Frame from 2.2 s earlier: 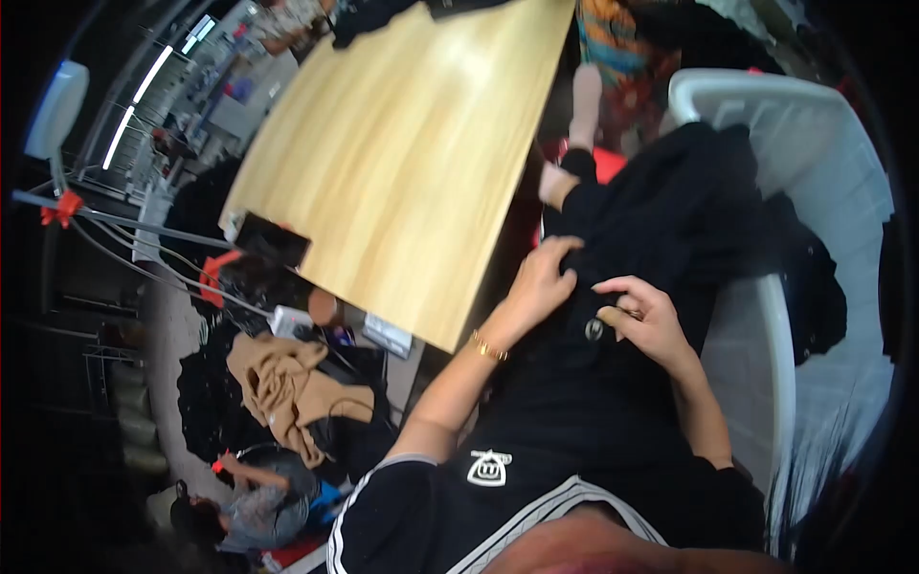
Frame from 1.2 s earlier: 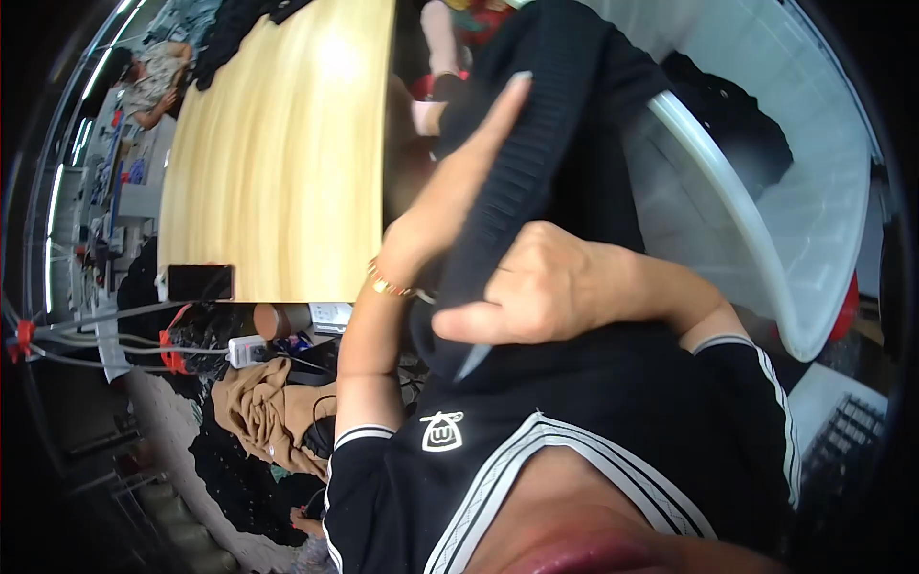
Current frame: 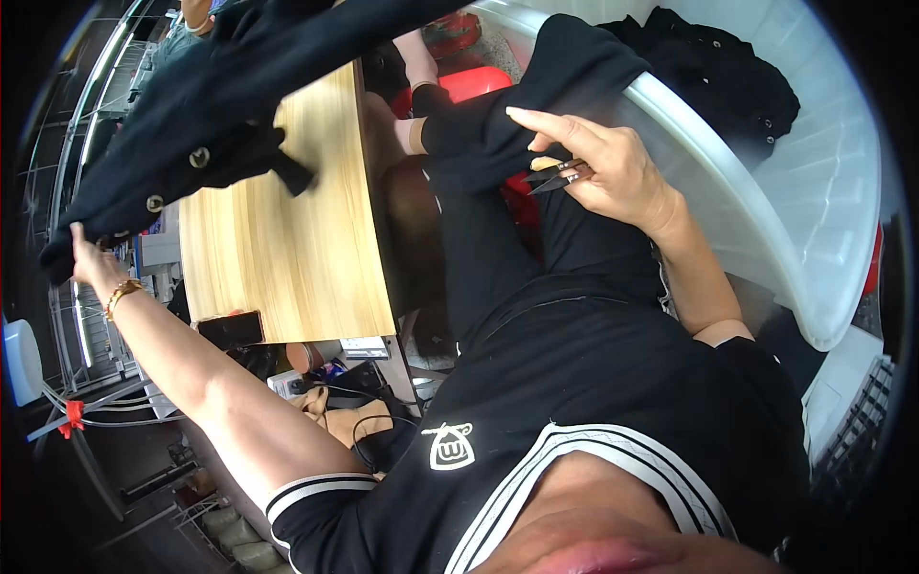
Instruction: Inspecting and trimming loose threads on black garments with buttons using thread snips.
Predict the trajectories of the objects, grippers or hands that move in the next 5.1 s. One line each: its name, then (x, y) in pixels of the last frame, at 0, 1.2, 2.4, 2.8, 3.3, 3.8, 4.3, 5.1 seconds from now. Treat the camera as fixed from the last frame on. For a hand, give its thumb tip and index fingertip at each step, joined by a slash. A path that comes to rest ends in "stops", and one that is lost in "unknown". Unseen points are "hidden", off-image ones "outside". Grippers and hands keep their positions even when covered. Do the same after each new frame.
black buttoned cardigan: (201, 122) (214, 219) stops
black buttoned cardigan: (553, 93) (553, 93) (527, 91) (463, 353) (441, 284) (470, 274) (498, 360) (331, 363)
metal thread snips: (557, 175) (493, 182) outside (595, 35) (546, 196) (500, 253) (452, 309) outside
left hand: (81, 217)/(76, 258) (387, 482)/(356, 502) unknown
right hand: (556, 158)/(516, 113) (512, 170)/(474, 155) outside (284, 463)/(263, 416) (493, 218)/(478, 152) (505, 122)/(500, 140) (424, 341)/(432, 323) outside

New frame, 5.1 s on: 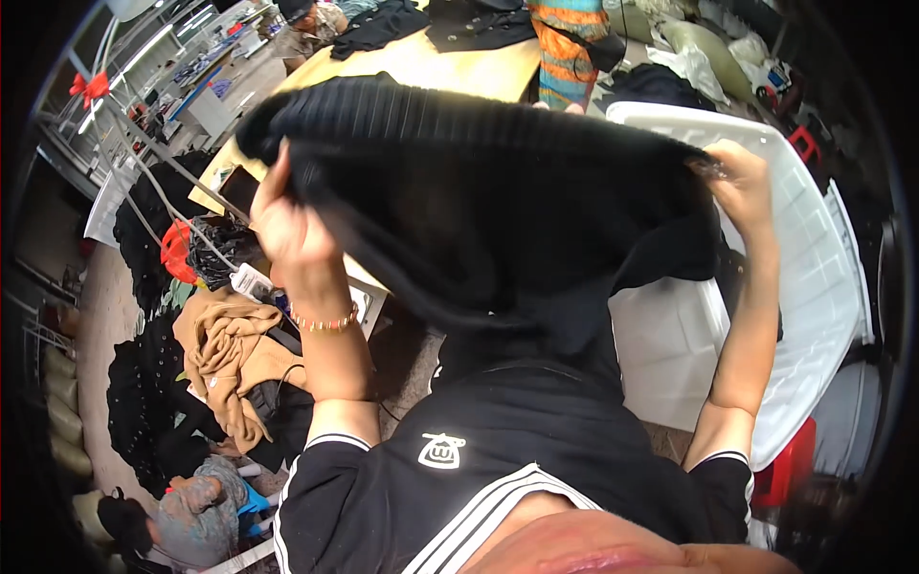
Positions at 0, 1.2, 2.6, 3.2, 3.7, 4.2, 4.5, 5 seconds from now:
black buttoned cardigan: (488, 208) (622, 190) (541, 124) (442, 78) (445, 185) (470, 139) (471, 134) (466, 148)
metal thread snips: (707, 168) hidden hidden (593, 46) (489, 85) (543, 61) (551, 89) (562, 91)
left hand: (273, 157)/(282, 123) (558, 41)/(573, 38) (504, 109)/(523, 114) (332, 63)/(338, 58) (456, 155)/(437, 138) (472, 133)/(462, 136) (448, 91)/(461, 92) (415, 174)/(425, 126)
right hand: (701, 165)/(701, 156) (699, 17)/(688, 19) outside (573, 31)/(566, 27) (464, 83)/(469, 94) (527, 54)/(524, 63) (532, 81)/(527, 79) (534, 74)/(527, 71)

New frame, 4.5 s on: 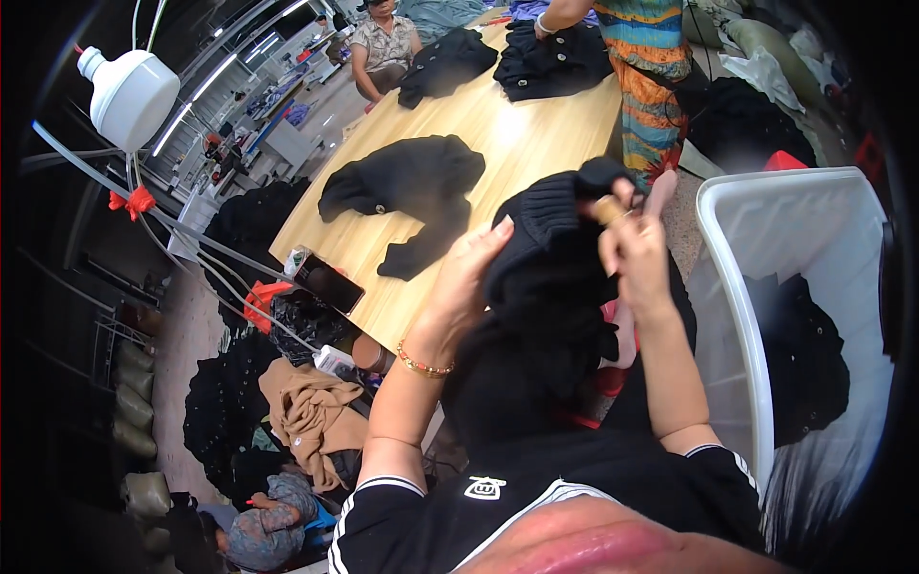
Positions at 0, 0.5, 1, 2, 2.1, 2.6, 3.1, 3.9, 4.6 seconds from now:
black buttoned cardigan: (538, 287) (534, 299) (458, 267) (498, 366) (501, 363) (502, 359) (484, 380) (489, 393) (489, 384)
metal thread snips: (633, 205) (645, 208) (660, 214) (574, 284) (583, 244) (552, 72) (544, 157) (508, 354) (511, 334)
left hand: (512, 232)/(528, 228) (482, 317)/(491, 265) (336, 244)/(345, 226) (425, 350)/(432, 343) (428, 348)/(435, 342) (434, 365)/(442, 361) (411, 400)/(417, 392) (479, 368)/(462, 352) (460, 356)/(458, 349)
right hand: (611, 199)/(606, 187) (613, 190)/(606, 174) (640, 185)/(622, 115) (549, 289)/(546, 266) (558, 256)/(559, 228) (534, 90)/(538, 62) (510, 102)/(506, 86) (489, 348)/(473, 323) (490, 346)/(481, 333)

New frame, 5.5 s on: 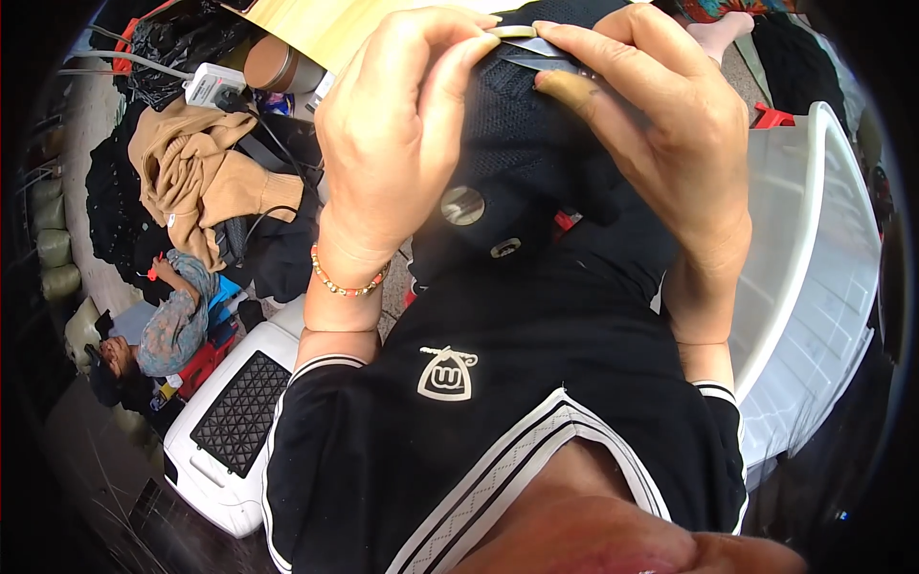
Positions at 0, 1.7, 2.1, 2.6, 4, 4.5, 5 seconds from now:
black buttoned cardigan: (517, 151) (423, 177) (415, 188) (463, 149) (550, 130) (544, 142) (518, 152)
metal thread snips: (553, 59) (460, 85) (410, 110) (525, 48) (744, 97) (656, 81) (568, 74)
left hand: (467, 54)/(462, 36) (332, 146)/(351, 137) (337, 93)/(361, 84) (404, 147)/(394, 109) (465, 69)/(479, 22) (477, 85)/(489, 43) (471, 69)/(479, 48)
right hand: (557, 52)/outside (487, 112)/(440, 62) (439, 131)/(409, 80) (521, 67)/(493, 7) (730, 99)/(737, 73) (639, 94)/(649, 51) (580, 106)/(577, 45)

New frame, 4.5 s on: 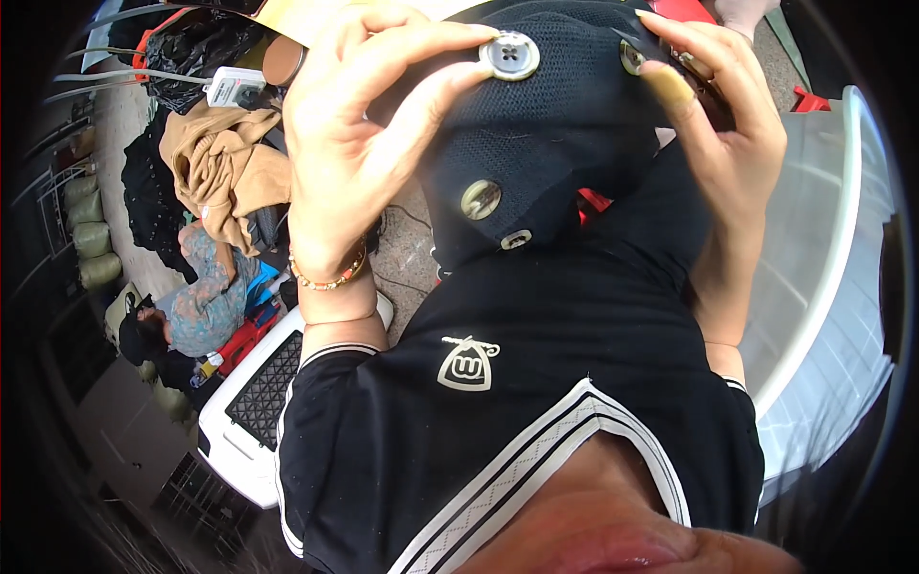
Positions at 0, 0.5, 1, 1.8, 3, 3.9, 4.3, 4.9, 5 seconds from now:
black buttoned cardigan: (538, 129) (506, 143) (501, 146) (514, 147) (518, 145) (517, 137) (519, 138) (527, 137) (528, 144)
metal thread snips: (663, 56) (553, 55) (543, 57) (584, 47) (572, 59) (567, 32) (553, 21) (600, 39) (614, 46)
left hand: (460, 76)/(467, 31) (453, 60)/(456, 38) (437, 49)/(440, 36) (463, 59)/(465, 46) (475, 9)/(476, 2) outside outside outside (468, 6)/outside
right hand: (646, 72)/(651, 22) (571, 89)/(559, 22) (547, 73)/(531, 17) (541, 65)/(534, 27) (586, 85)/(572, 24) (571, 64)/(560, 5) (560, 50)/outside (595, 63)/(586, 6) (611, 70)/(605, 9)

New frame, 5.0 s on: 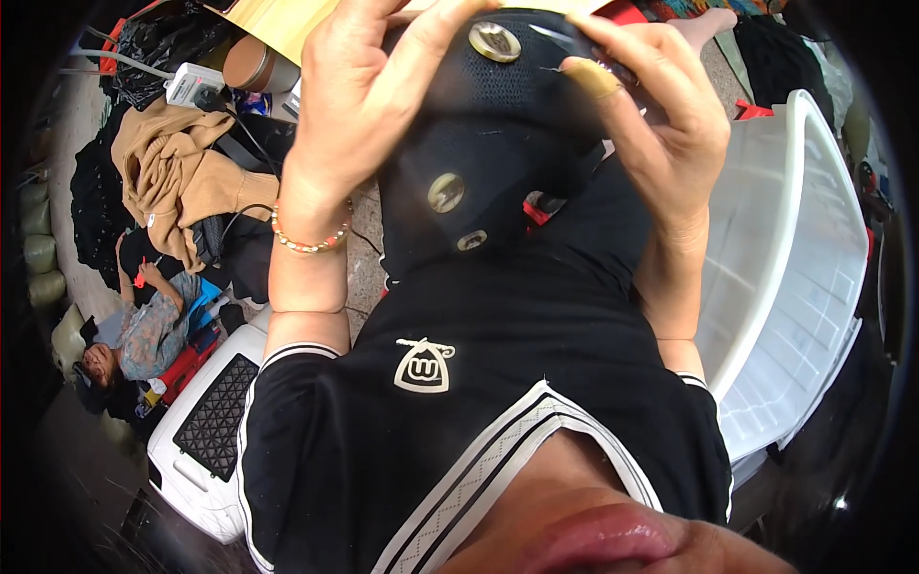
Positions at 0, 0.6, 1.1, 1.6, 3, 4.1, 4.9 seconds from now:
black buttoned cardigan: (495, 136) (483, 141) (483, 137) (471, 129) (459, 134) (433, 149) (438, 145)
metal thread snips: (579, 52) (550, 73) (531, 52) (557, 54) (596, 48) (491, 53) (502, 43)
left hand: (456, 6)/outside (455, 41)/(473, 25) (455, 32)/(468, 20) (424, 53)/outside (372, 35)/(416, 20) (400, 21)/(405, 19) (364, 38)/(372, 36)
right hand: (574, 73)/(575, 20) (551, 99)/(546, 43) (540, 78)/(540, 26) (542, 75)/(551, 27) (577, 76)/(586, 23) (508, 83)/(484, 35) (505, 66)/(488, 30)

